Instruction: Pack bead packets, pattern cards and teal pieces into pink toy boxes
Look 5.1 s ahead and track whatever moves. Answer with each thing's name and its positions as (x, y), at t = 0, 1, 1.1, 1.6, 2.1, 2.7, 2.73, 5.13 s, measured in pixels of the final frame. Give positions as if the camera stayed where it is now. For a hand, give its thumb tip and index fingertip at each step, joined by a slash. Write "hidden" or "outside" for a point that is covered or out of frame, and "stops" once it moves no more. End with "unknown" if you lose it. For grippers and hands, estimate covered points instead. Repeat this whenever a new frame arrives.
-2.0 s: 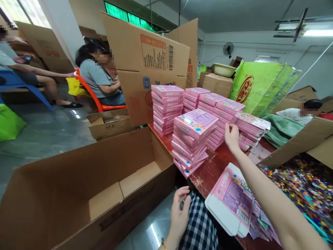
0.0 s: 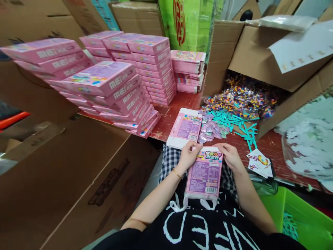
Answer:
pink toy box: (206, 174) (211, 176) (212, 176) (211, 177) (209, 159) (209, 155) (212, 157) (223, 200)
left hand: (201, 145)/(200, 147) (211, 151)/(210, 151) (215, 158)/(213, 153) (214, 159)/(212, 155) (204, 146)/(200, 142) (191, 131)/(196, 131) unknown
right hand: (216, 146)/(214, 146) (223, 148)/(219, 149) (224, 150)/(220, 151) (223, 161)/(219, 153) (224, 170)/(228, 144) (241, 155)/(234, 152) (239, 154)/(233, 152) unknown

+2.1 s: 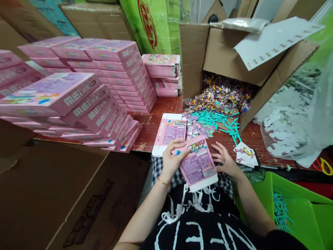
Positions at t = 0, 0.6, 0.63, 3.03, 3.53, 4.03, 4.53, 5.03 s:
pink toy box: (197, 162) (194, 160) (193, 162) (211, 202) (208, 192) (193, 170) (183, 158) (186, 144)
small lilac sachet: hidden hidden hidden hidden hidden hidden (221, 121) (194, 129)
left hand: (190, 150)/(186, 147) (173, 138)/(180, 135) unknown
right hand: (213, 170)/(214, 143) (222, 156)/(216, 153) (219, 157)/(215, 154) unknown

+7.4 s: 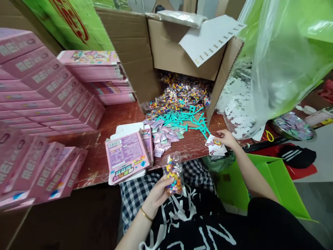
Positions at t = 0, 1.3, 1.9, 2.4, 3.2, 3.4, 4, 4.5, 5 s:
white pattern card: (215, 143) (215, 143) (215, 143) (215, 143) (215, 139) (223, 131) (238, 125) (170, 157) (167, 159)
left hand: (176, 175)/(178, 175) (180, 174)/(181, 171) (181, 175)/(182, 172) (181, 175)/(183, 173) (180, 172)/(181, 169) (181, 172)/(182, 169) (179, 169)/(182, 167) (178, 164)/(172, 159) (173, 166)/(173, 161)
right hand: (214, 137)/(217, 132) (234, 155)/(239, 144) (234, 155)/(239, 144) (237, 142)/(236, 144) (215, 137)/(219, 137) (225, 130)/(226, 131) (237, 122)/(239, 123) (179, 145)/(176, 148) (185, 130)/(183, 129)

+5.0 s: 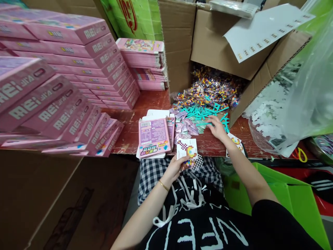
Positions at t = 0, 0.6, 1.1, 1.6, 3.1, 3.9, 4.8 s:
pink toy box: (154, 136) (154, 136) (154, 137) (159, 137) (174, 188) (165, 182) (167, 196)
clear packet of colourful beads: (186, 164) (192, 172) (178, 166) (175, 157) hidden hidden hidden
white pattern card: (187, 149) (191, 157) (187, 152) (182, 145) (190, 148) hidden hidden
white plastic pegboard: (197, 163) (199, 177) (190, 168) (183, 161) (175, 151) hidden hidden
teal plastic piece: (208, 124) (191, 154) (185, 151) (179, 144) (186, 144) hidden hidden
left hand: (191, 156)/(190, 152) (196, 164)/(195, 154) (157, 137)/(143, 130) (161, 131)/(151, 130) (174, 163)/(170, 162) (157, 160)/(158, 161) (162, 163)/(162, 167)
right hand: (207, 125)/(204, 124) (195, 155)/(194, 136) (185, 148)/(185, 144) (181, 140)/(181, 138) (187, 135)/(187, 123) (182, 154)/(181, 144) (178, 159)/(174, 158)

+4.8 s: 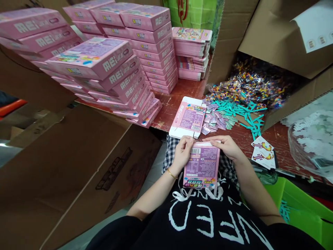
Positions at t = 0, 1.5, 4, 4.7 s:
pink toy box: (201, 165) (48, 38) stops
stack of pink boxes: (112, 83) (112, 83) (135, 94) (130, 96)
left hand: (195, 140)/(193, 144) outside/(6, 60) (149, 127)/(117, 118) (93, 104)/(100, 100)
right hand: (210, 141)/(204, 140) (208, 146)/(207, 143) (157, 94)/(156, 96) unknown

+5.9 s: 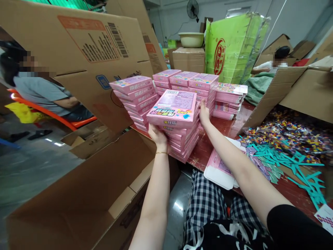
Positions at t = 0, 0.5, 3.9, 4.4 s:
pink toy box: (173, 108) (171, 108) (144, 86) (144, 86)
stack of pink boxes: (178, 133) (176, 134) (148, 107) (148, 107)
left hand: (148, 125)/(156, 116) (139, 122)/(150, 113) (227, 168)/(228, 159) (228, 158)/(219, 145)

